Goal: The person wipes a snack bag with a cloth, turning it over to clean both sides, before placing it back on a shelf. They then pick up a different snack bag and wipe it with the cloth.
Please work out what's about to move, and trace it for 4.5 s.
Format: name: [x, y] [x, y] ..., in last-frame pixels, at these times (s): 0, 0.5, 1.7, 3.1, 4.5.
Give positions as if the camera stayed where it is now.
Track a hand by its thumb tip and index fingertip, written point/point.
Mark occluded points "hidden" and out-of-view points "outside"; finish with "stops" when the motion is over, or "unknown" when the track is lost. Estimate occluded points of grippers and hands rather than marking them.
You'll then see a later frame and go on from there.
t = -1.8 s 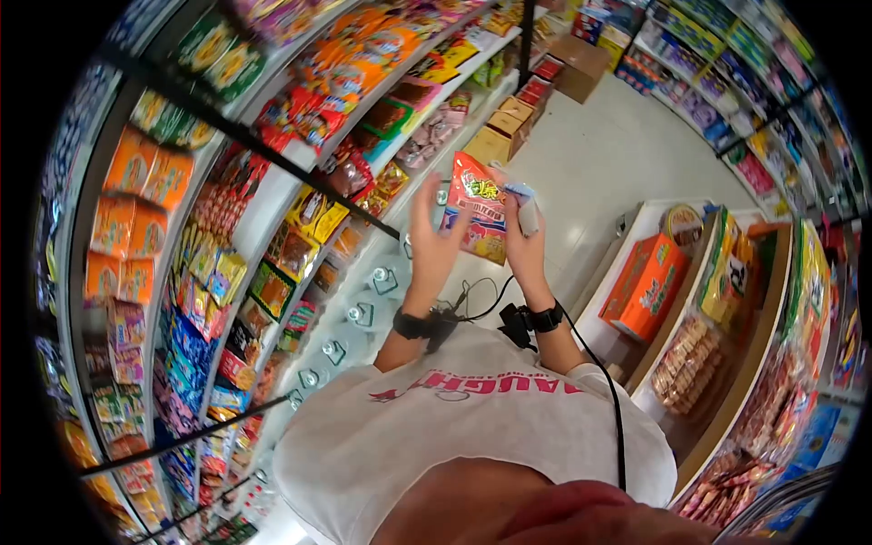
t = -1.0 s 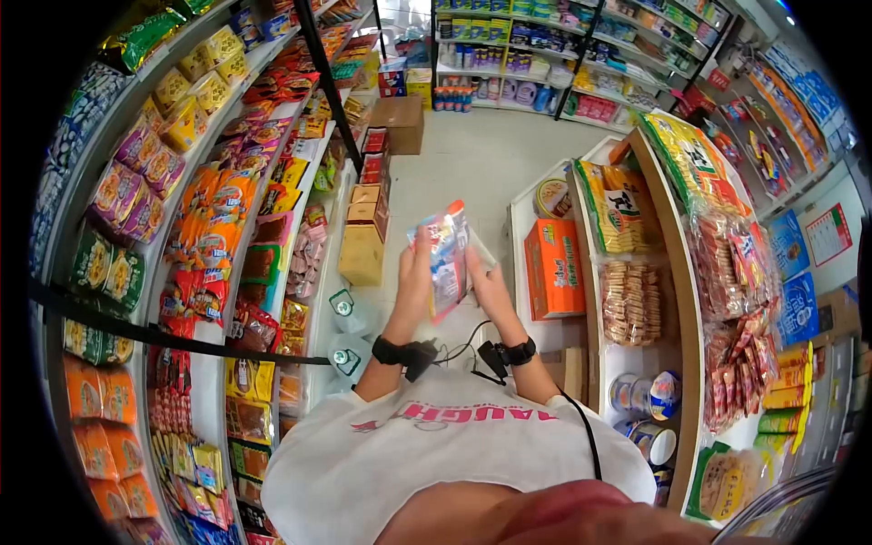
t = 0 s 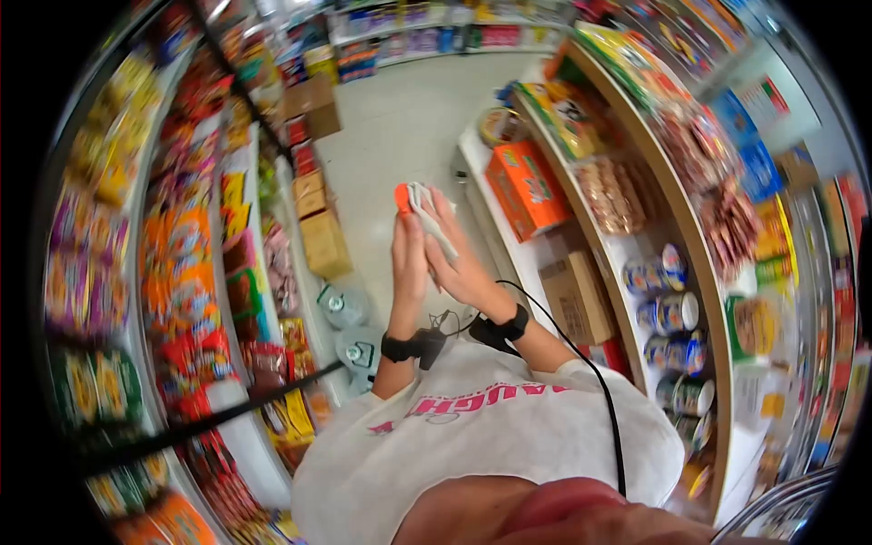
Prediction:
grey cleaning cloth: [432, 221] [518, 184] [604, 122] [714, 130] [463, 194]
pink-red cartoon snack bag: [405, 202] [484, 188] [575, 90] [728, 116] hidden
left hand: [413, 217]/[417, 195] [466, 157]/[464, 152] [562, 91]/[565, 96] [717, 111]/[716, 108] [456, 218]/[443, 222]
right hand: [425, 239]/[427, 200] [516, 182]/[508, 178] [594, 110]/[594, 115] [707, 134]/[726, 132] [476, 181]/[459, 185]

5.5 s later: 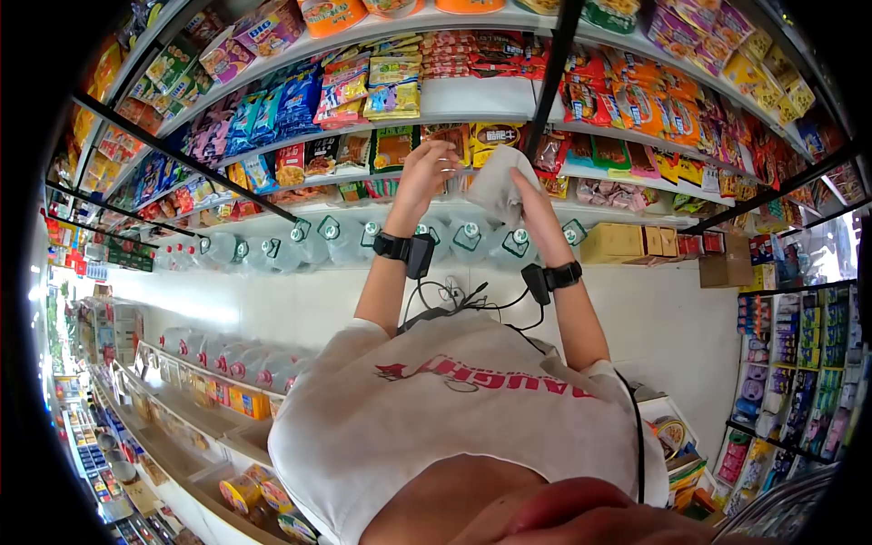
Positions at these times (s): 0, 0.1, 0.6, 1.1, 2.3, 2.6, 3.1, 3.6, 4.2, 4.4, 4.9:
grey cleaning cloth: [499, 184] [478, 158] [473, 103] [486, 58] [507, 81] [515, 99] [472, 108] [575, 130] [668, 284] [700, 273] [672, 258]
red pony snack bag: hidden hidden hidden [453, 55] [462, 66] [448, 84] [451, 98] [539, 147] [656, 252] [665, 254] [653, 217]
left hand: [443, 143]/[451, 144] [436, 127]/[446, 126] [441, 72]/[448, 74] [445, 65]/[440, 57] [453, 69]/[460, 73] [436, 99]/[441, 108] [455, 113]/[446, 94] [547, 127]/[555, 138] [669, 223]/[662, 230] [667, 229]/[657, 235] [662, 196]/[662, 168]
right hand: [516, 169]/[508, 166] [494, 147]/[488, 146] [481, 88]/[489, 92] [489, 46]/[486, 52] [519, 69]/[514, 72] [529, 98]/[530, 98] [463, 121]/[468, 103] [566, 134]/[569, 113] [697, 259]/[680, 241] [699, 263]/[701, 256] [673, 235]/[670, 229]

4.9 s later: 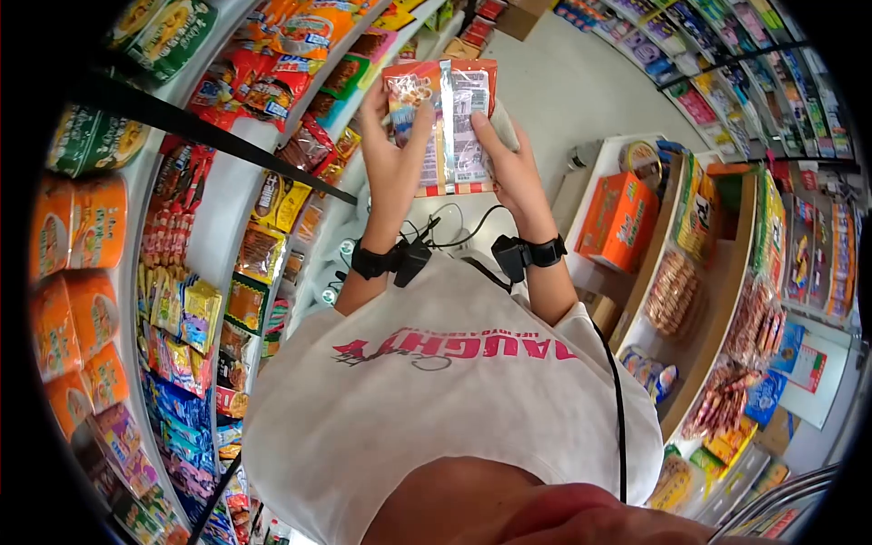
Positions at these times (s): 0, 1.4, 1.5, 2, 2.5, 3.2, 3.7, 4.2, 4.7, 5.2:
grey cleaning cloth: [503, 129] [680, 264] [685, 279] [691, 339] [708, 295] [714, 331] [735, 405] [744, 409] [749, 400] [744, 293]
red pony snack bag: [443, 127] [666, 241] [676, 257] [709, 299] [730, 261] [731, 297] [761, 382] [768, 400] [768, 397] hidden
left hand: [425, 105]/[391, 77] [680, 224]/[673, 224] [682, 265]/[677, 253] [713, 305]/[712, 295] [727, 267]/[726, 260] [733, 294]/[731, 294] [755, 366]/[769, 359] [768, 392]/[777, 384] [762, 383]/[777, 372] [771, 259]/[762, 233]
right hand: [480, 115]/[468, 105] [675, 257]/[676, 242] [684, 271]/[684, 264] [700, 332]/[694, 325] [720, 286]/[712, 283] [721, 319]/[718, 320] [742, 389]/[742, 399] [745, 401]/[751, 407] [750, 393]/[755, 399] [755, 311]/[755, 287]

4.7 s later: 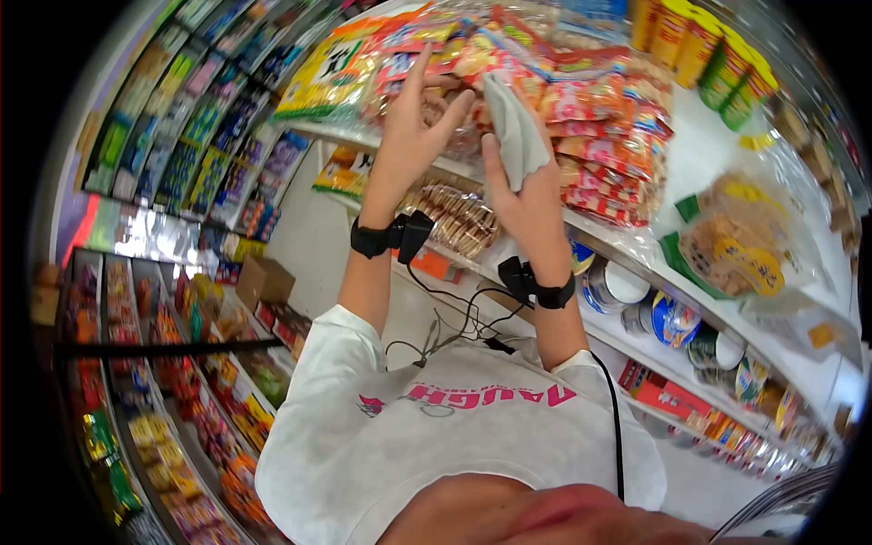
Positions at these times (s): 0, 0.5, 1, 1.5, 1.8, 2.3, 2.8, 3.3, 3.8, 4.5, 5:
grey cleaning cloth: [515, 129] [299, 302] [308, 480] [316, 525] outside outside outside outside outside outside [288, 510]
red pony snack bag: hidden hidden hidden hidden hidden hidden outside outside outside outside [315, 518]
left hand: [469, 99]/[439, 52] [219, 420]/[221, 383] outside outside outside outside outside outside outside outside/[311, 544] [304, 524]/[304, 514]
right hand: [491, 143]/[513, 102] [303, 279]/[290, 272] [290, 473]/[294, 475] [300, 520]/[302, 521] outside outside outside outside outside outside [283, 509]/[289, 507]

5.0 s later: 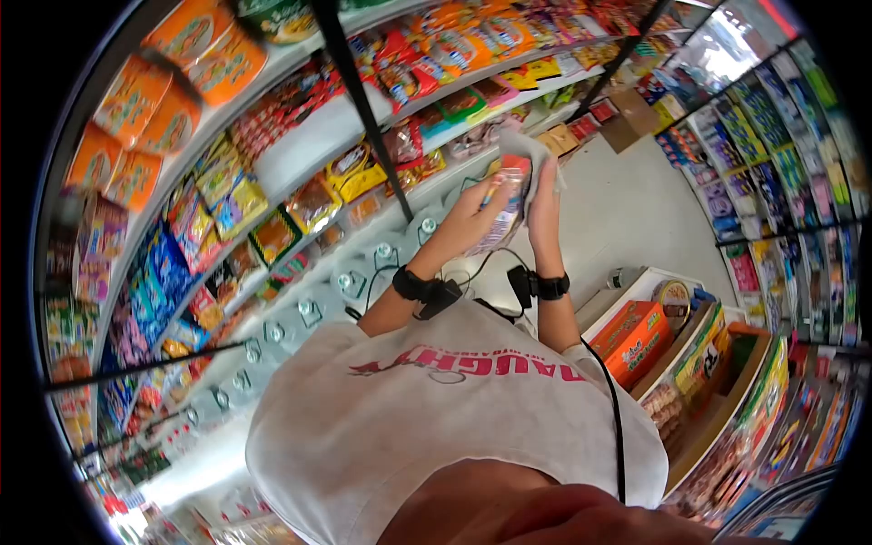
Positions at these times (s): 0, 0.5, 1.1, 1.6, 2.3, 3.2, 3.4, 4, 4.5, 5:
grey cleaning cloth: [526, 157] [510, 167] [454, 222] [541, 265] [666, 381] [691, 454] [688, 429] [695, 481] [692, 542] outside
red pony snack bag: [501, 204] [457, 192] [450, 192] [573, 226] [675, 348] [685, 400] [664, 404] [695, 455] outside outside
left hand: [509, 189]/[511, 184] [439, 174]/[449, 164] [436, 192]/[462, 175] [542, 207]/[574, 215] [670, 367]/[672, 350] [678, 394]/[679, 393] [663, 397]/[662, 400] [702, 449]/[691, 449] [723, 536]/[717, 537] outside/[721, 540]
right hand: [542, 161]/[522, 152] [495, 175]/[504, 157] [436, 220]/[464, 194] [514, 273]/[547, 239] [666, 373]/[662, 365] [694, 445]/[689, 453] [691, 418]/[682, 422] [691, 470]/[703, 490] [689, 527]/[705, 541] [701, 534]/[704, 542]

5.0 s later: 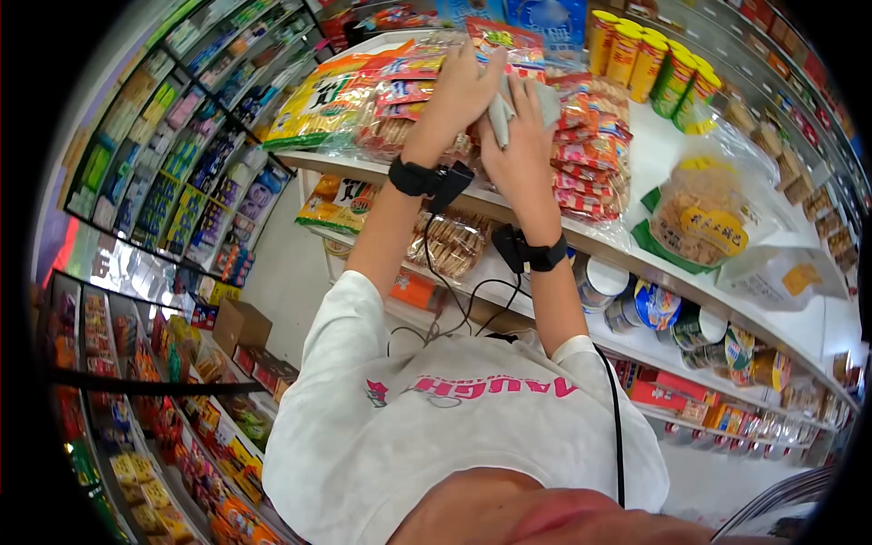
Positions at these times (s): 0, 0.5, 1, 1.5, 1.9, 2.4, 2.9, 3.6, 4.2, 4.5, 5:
grey cleaning cloth: [518, 109] [504, 93] [327, 221] [308, 314] [321, 394] [360, 534] outside outside outside outside outside
red pony snack bag: [507, 54] [467, 73] hidden hidden hidden hidden hidden hidden hidden hidden hidden
left hand: [502, 52]/[482, 40] [379, 181]/[395, 164] [240, 330]/[249, 317] [261, 435]/[265, 423] [309, 532]/[303, 519] outside outside outside outside outside outside
right hand: [484, 118]/[497, 88] [486, 94]/[505, 81] [325, 214]/[343, 200] [302, 292]/[306, 297] [302, 379]/[309, 383] [336, 536]/[343, 526] outside outside outside outside outside

